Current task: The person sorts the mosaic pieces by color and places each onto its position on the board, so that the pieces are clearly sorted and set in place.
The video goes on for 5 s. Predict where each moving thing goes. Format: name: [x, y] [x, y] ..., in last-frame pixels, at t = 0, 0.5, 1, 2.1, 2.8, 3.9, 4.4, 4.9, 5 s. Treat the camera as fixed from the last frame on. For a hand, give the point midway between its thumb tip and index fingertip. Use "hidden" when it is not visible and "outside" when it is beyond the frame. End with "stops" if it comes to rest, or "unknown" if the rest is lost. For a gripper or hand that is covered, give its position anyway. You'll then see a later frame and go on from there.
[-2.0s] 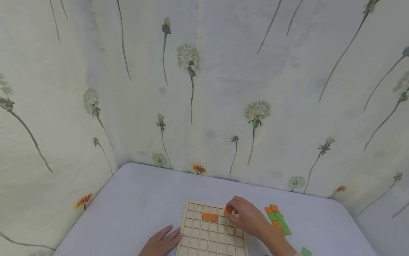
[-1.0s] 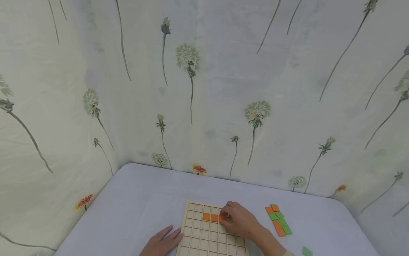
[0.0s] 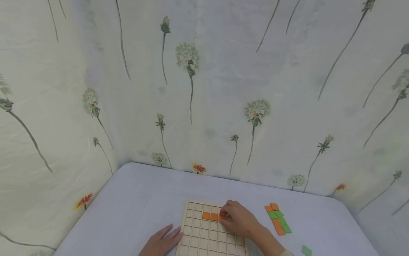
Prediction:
right hand: [228, 215] [228, 215] [235, 209] [273, 209] [282, 224] [284, 227] stops

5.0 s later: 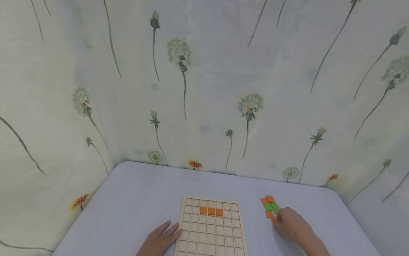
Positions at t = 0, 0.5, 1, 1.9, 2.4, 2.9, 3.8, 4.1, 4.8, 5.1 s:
orange square tile: [275, 221] [270, 218] [263, 213] [236, 208] [229, 210] [227, 212] stops
right hand: [281, 220] [278, 219] [268, 210] [242, 207] [234, 209] [234, 209] [237, 209] [242, 206] [255, 200] [257, 199]

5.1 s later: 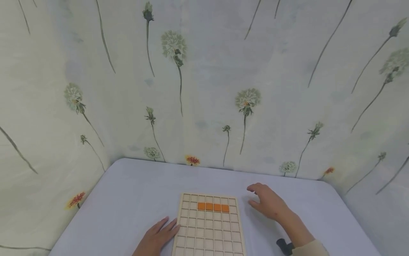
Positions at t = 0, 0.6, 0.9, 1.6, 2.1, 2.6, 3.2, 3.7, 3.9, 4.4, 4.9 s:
right hand: [254, 193] [262, 190] [266, 189] [272, 192] [273, 191] [274, 191] stops

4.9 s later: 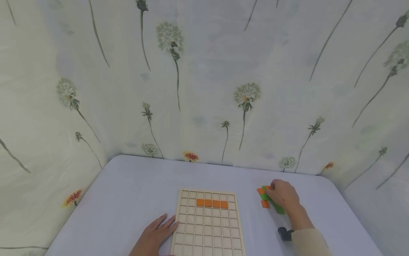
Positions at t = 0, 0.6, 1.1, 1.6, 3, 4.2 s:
orange square tile: [268, 188] [265, 189] [259, 191] [249, 197] [214, 205] [201, 210]
right hand: [276, 188] [272, 189] [266, 192] [256, 197] [218, 205] [211, 208]

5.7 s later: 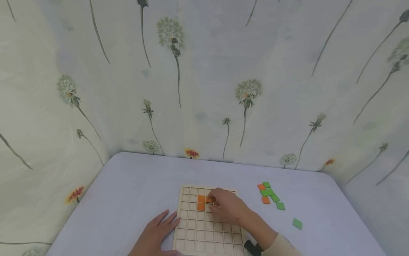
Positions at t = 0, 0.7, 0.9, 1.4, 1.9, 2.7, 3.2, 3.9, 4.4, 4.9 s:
orange square tile: [265, 201] [265, 201] [265, 201] [265, 201] [265, 201] [265, 201] [266, 200] [266, 201] [263, 195] [259, 190]
right hand: [217, 200] [245, 191] [254, 190] [268, 191] [274, 192] [271, 198] [273, 199] [273, 199] [270, 194] [267, 190]

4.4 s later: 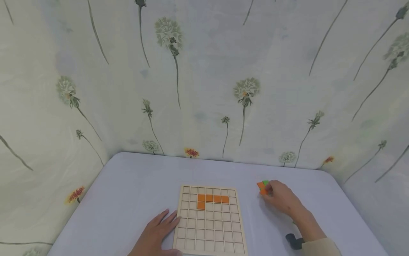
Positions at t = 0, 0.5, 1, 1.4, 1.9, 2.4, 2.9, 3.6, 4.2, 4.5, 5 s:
orange square tile: [263, 192] [259, 188] [252, 187] [242, 189] [227, 193] [217, 198] [212, 202] [209, 206] stops
right hand: [270, 191] [266, 187] [260, 186] [249, 188] [235, 193] [224, 197] [219, 201] [217, 203] [217, 203] [217, 203] [221, 199]

